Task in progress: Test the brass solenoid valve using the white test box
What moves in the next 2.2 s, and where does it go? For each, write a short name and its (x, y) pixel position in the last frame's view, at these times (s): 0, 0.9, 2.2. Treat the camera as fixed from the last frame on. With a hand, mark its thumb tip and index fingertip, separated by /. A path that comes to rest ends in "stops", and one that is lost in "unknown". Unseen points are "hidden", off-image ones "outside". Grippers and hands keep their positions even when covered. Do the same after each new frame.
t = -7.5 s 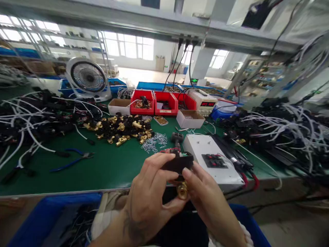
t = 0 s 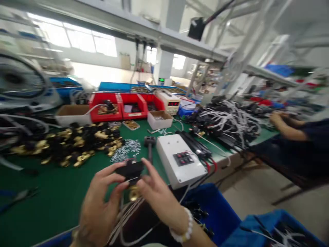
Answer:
brass solenoid valve with black housing and cable: (131, 177) (136, 180) (137, 167)
right hand: (132, 182)/(137, 160) (143, 174)/(145, 155) (161, 136)/(165, 142)

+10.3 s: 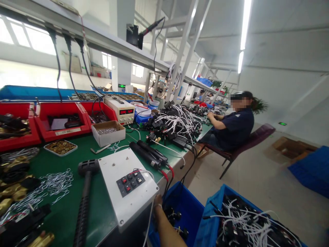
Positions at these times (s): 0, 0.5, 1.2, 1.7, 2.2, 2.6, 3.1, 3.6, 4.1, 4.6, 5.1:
right hand: (147, 188)/(149, 187) (154, 195)/(157, 199) (102, 161)/(107, 156) (98, 160)/(108, 159) (99, 157)/(108, 158) (99, 158)/(108, 158) (98, 158)/(107, 159) (94, 160)/(107, 159) (92, 161)/(106, 159) (84, 167)/(96, 142) outside

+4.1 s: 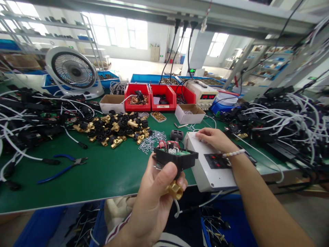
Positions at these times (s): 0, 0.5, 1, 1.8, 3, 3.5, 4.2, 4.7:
brass solenoid valve with black housing and cable: (174, 167) (177, 164) (177, 166) (191, 170) (165, 154) (166, 158) (151, 174) (153, 185)
left hand: (173, 159)/(173, 156) (170, 156)/(173, 150) (176, 158)/(160, 142) (175, 167)/(170, 146) (145, 151)/(148, 138) (150, 149)/(169, 148) (154, 156)/(162, 164) (159, 165)/(177, 158)
right hand: (193, 134)/(197, 138) (224, 135)/(224, 119) (194, 166)/(193, 142) (208, 165)/(195, 137) (198, 138)/(200, 140) (198, 132)/(202, 141) (194, 135)/(197, 139) (193, 135)/(197, 139)

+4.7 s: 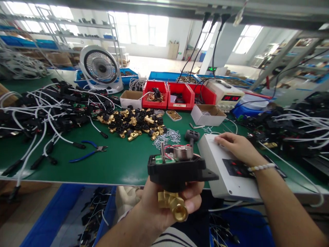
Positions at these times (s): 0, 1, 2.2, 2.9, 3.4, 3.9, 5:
brass solenoid valve with black housing and cable: (176, 180) (174, 170) (180, 173) (198, 161) (193, 164) (188, 165) (186, 155)
left hand: (185, 162)/(201, 158) (186, 167)/(200, 161) (184, 160)/(203, 161) (196, 160)/(178, 137) unknown
right hand: (213, 138)/(216, 143) (213, 140)/(215, 143) (211, 140)/(214, 142) (214, 137)/(217, 142) (216, 139)/(218, 143) (218, 138)/(220, 140) (200, 219)/(191, 211)

